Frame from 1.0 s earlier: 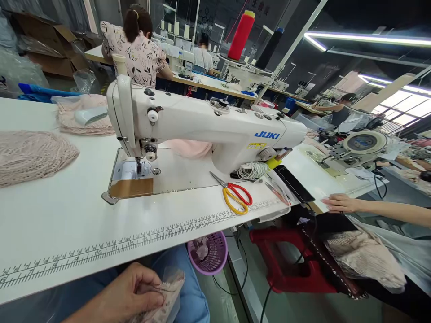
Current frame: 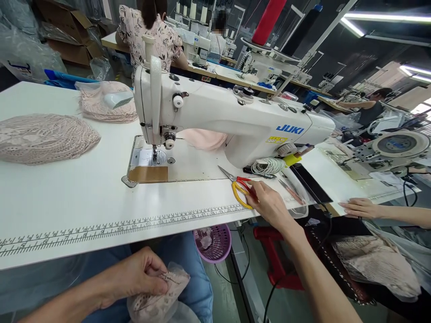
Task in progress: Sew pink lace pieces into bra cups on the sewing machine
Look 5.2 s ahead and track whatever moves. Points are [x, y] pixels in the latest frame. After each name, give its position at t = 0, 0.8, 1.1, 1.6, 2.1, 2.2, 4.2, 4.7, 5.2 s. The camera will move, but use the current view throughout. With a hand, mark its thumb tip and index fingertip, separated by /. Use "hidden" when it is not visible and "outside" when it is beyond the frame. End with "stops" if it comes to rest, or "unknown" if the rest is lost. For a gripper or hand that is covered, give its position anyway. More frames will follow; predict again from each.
red and yellow handled scissors: [240, 187] [226, 275] [210, 292] [209, 295] [206, 294] [206, 293] [203, 286] [217, 293] [225, 305]
pink lace bra cup with mesh lining: [160, 294] [159, 298] [159, 300] [159, 301] [157, 300] [158, 300] [183, 278] [188, 285] [194, 292]
left hand: [174, 290]/[167, 292] [176, 289]/[172, 292] [175, 297]/[170, 303] [171, 299]/[164, 308] [171, 298]/[169, 302] [171, 298]/[170, 300] [177, 293]/[168, 297] unknown
right hand: [250, 193]/[246, 184] [231, 284]/[222, 247] [223, 316]/[211, 281] outside/[207, 287] outside/[205, 288] outside/[205, 288] [207, 309]/[207, 284] [213, 302]/[213, 298] outside/[222, 294]

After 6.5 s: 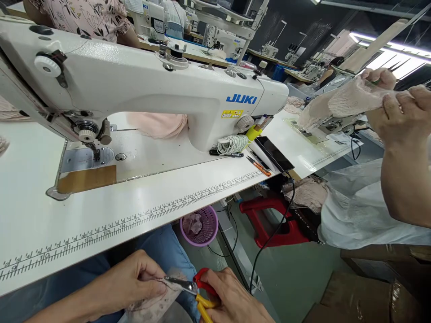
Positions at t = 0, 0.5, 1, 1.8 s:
red and yellow handled scissors: [198, 293] [209, 290] [189, 277] [217, 182]
pink lace bra cup with mesh lining: [155, 303] [155, 303] [145, 318] hidden
left hand: [171, 289]/[151, 304] [171, 294]/[170, 295] [164, 305]/[141, 316] unknown
right hand: [213, 312]/[202, 292] [198, 313]/[200, 279] [161, 303]/[182, 270] [220, 188]/[221, 182]

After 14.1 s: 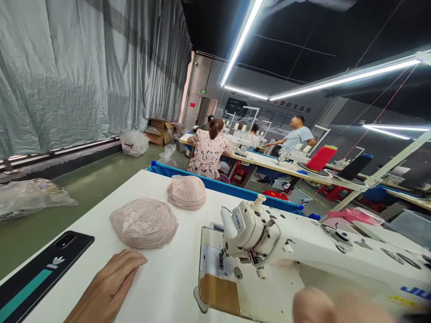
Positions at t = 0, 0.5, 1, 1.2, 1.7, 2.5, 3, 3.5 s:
flat pink lace piece: hidden hidden hidden hidden [144, 221] hidden hidden outside
left hand: [137, 271]/[146, 263] [138, 266]/[147, 261] [147, 233]/[151, 240] [150, 230]/[152, 239] [150, 223]/[150, 233] unknown

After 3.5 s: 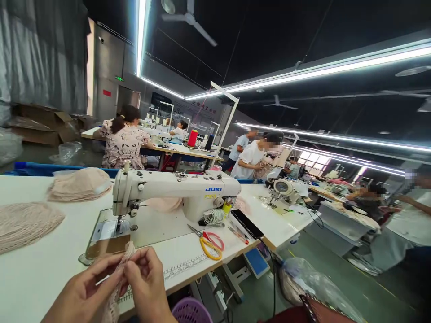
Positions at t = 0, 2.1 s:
flat pink lace piece: [117, 285] [52, 272]
flat pink lace piece: [121, 280] [153, 249]
right hand: [123, 264]/[129, 266] [131, 263]/[127, 251]

